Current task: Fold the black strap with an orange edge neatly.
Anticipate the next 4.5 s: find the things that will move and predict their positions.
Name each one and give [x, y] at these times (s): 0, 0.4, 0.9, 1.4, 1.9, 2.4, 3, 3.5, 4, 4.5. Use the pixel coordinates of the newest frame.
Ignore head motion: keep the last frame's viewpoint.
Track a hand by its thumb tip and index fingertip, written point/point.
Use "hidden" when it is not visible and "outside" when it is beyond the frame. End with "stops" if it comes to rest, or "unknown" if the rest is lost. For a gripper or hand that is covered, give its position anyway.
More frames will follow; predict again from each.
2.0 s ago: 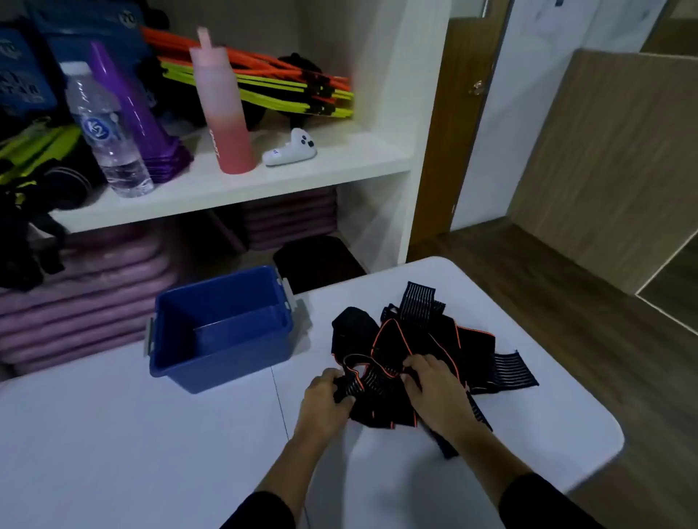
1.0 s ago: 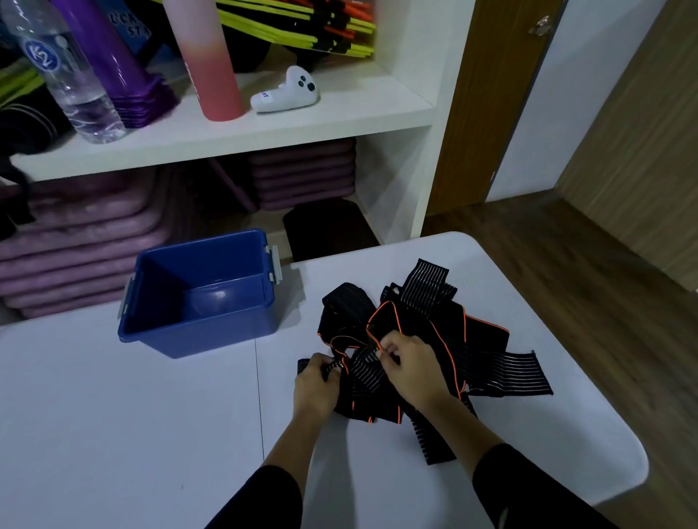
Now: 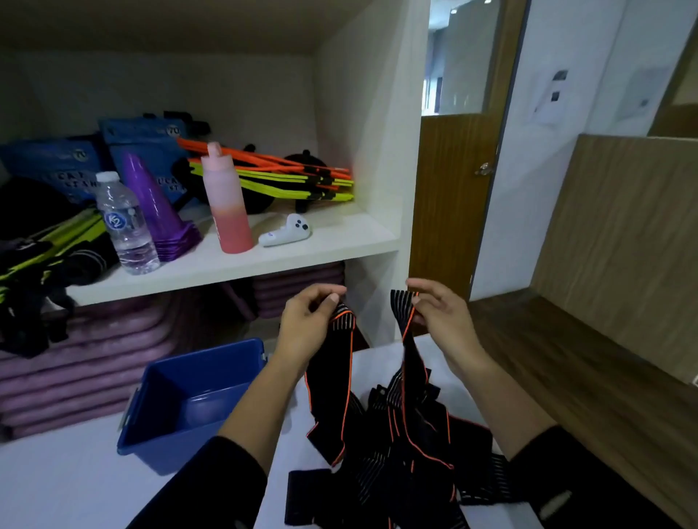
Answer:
black strap with orange edge: [333, 382] [340, 362] [361, 353] [377, 353] [362, 356] [374, 344] [323, 343] [150, 404] outside outside
left hand: [335, 296]/[348, 290] [339, 304]/[347, 264] [354, 267]/[362, 238] [385, 292]/[368, 241] [341, 268]/[345, 256] [352, 266]/[345, 258] [293, 273]/[290, 272] [122, 337]/[118, 314] outside [2, 503]/[17, 472]
right hand: [417, 299]/[409, 280] [401, 292]/[391, 280] [390, 270]/[383, 252] [386, 261]/[374, 248] [362, 283]/[362, 262] [364, 244]/[359, 252] [316, 284]/[315, 277] [157, 331]/[153, 319] outside [54, 476]/[52, 466]

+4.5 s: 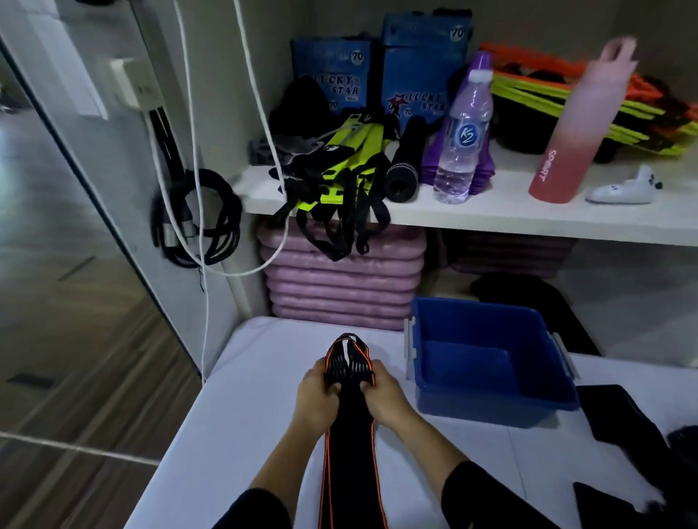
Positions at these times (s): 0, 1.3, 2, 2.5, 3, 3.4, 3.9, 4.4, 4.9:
black strap with orange edge: [351, 436] [347, 434] [345, 443] [345, 447] [340, 466] stops
left hand: [333, 390]/[336, 366] [325, 439]/[325, 422] [337, 526]/[331, 490] outside/[344, 525] outside outside outside outside/[345, 526] [343, 528]/[342, 505]
right hand: [366, 383]/[358, 371] [357, 444]/[359, 411] [357, 518]/[358, 484] outside/[351, 522] outside/[366, 528] outside/[368, 525] outside outside/[370, 528] [368, 522]/[357, 502]

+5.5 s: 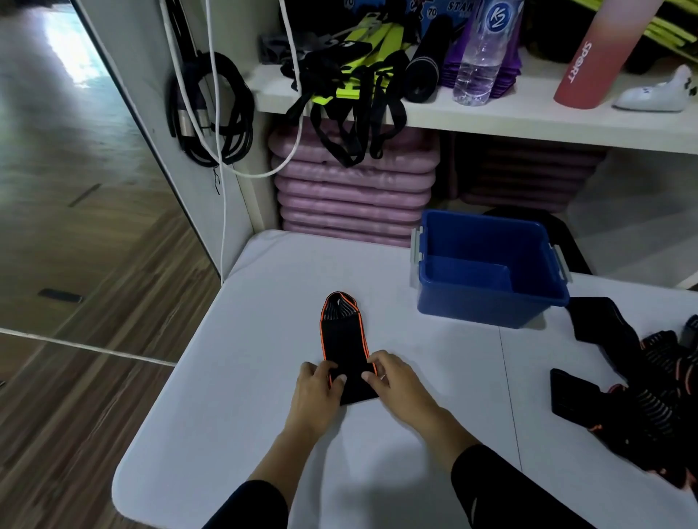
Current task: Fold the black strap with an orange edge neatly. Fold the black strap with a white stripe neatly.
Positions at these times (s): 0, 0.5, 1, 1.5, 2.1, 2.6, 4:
black strap with orange edge: [346, 349] [347, 345] [351, 365] [347, 360] [289, 302] [285, 306] [273, 299]
left hand: [340, 375]/[335, 366] [340, 391]/[342, 359] [340, 361]/[327, 358] [336, 377]/[330, 347] [276, 307]/[269, 283] [275, 307]/[263, 293] [610, 404]/[616, 388]
right hand: [364, 372]/[367, 362] [371, 387]/[358, 359] [360, 378]/[358, 341] [354, 373]/[347, 344] [290, 305]/[286, 283] [289, 308]/[291, 283] [687, 437]/[683, 421]

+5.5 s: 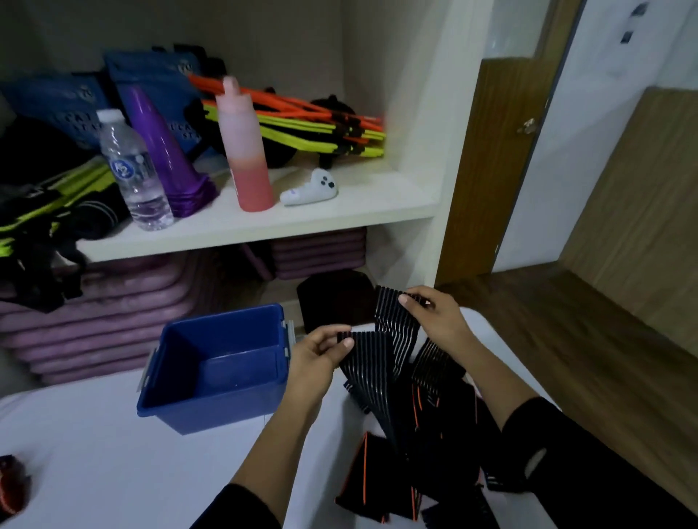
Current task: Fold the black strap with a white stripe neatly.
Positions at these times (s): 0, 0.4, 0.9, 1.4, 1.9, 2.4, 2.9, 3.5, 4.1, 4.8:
black strap with white stripes: [376, 365] [391, 326] [382, 332] [382, 333] [263, 370] [16, 436] outside [50, 510] outside [111, 510]
left hand: [352, 344]/[355, 330] [379, 249]/[383, 230] [366, 211]/[365, 195] [362, 182]/[350, 157] [226, 286]/[232, 275] outside outside outside outside [77, 467]/[81, 449]
right hand: [399, 296]/[398, 298] [421, 222]/[394, 238] [388, 214]/[381, 211] [385, 197]/[380, 186] [260, 277]/[252, 253] [9, 306]/outside outside outside outside [132, 449]/[140, 426]

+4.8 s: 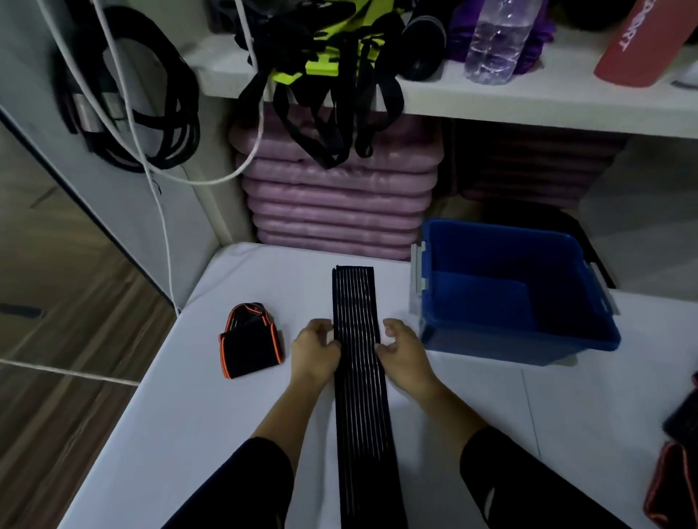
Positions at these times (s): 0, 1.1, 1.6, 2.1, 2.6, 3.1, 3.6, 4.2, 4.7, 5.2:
black strap with white stripes: [362, 398] [362, 409] [364, 417] [362, 429] [362, 421] [359, 428] [360, 426] [364, 436] stops
left hand: [334, 344]/[331, 326] [347, 492]/[361, 484] outside/[364, 506] [359, 522]/[356, 494] outside/[366, 489] [360, 504]/[343, 468] outside/[360, 479] [368, 513]/[356, 452] [357, 448]/[345, 458] [359, 498]/[354, 431]
right hand: [379, 345]/[380, 322] [379, 510]/[375, 482] outside/[371, 509] [390, 522]/[390, 504] outside/[381, 502] [390, 499]/[395, 475] [389, 527]/[380, 486] [375, 518]/[369, 461] [376, 455]/[397, 481] [380, 488]/[378, 431]

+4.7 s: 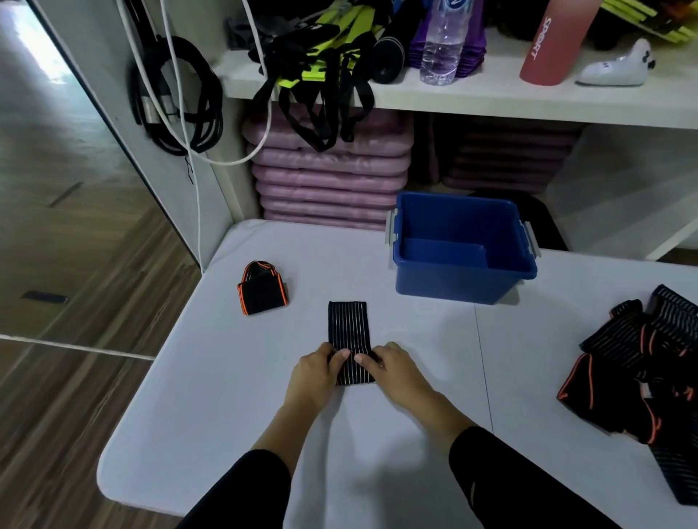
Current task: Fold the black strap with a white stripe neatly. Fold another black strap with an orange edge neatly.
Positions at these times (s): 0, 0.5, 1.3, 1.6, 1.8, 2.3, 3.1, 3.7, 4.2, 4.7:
black strap with white stripes: [350, 342] [351, 346] [350, 356] [347, 351] [337, 310] [325, 282] stops
black strap with orange edge: [606, 396] [606, 396] [606, 396] [606, 396] [606, 396] [606, 396] [606, 396] [593, 395] [585, 390] [595, 339]
left hand: [343, 349]/[335, 361] [345, 387]/[342, 345] [335, 357]/[328, 333] [334, 352]/[330, 333] [324, 309]/[313, 289] [315, 289]/[306, 262] [397, 359]/[404, 349] [596, 428]/[597, 394] [598, 384]/[602, 378] [645, 315]/[652, 311]
right hand: [356, 355]/[372, 372] [360, 380]/[360, 344] [358, 362]/[365, 326] [357, 356]/[361, 324] [345, 315]/[350, 285] [329, 286]/[331, 260] [453, 353]/[454, 341] [673, 433]/[660, 416] [697, 415]/[685, 395] outside

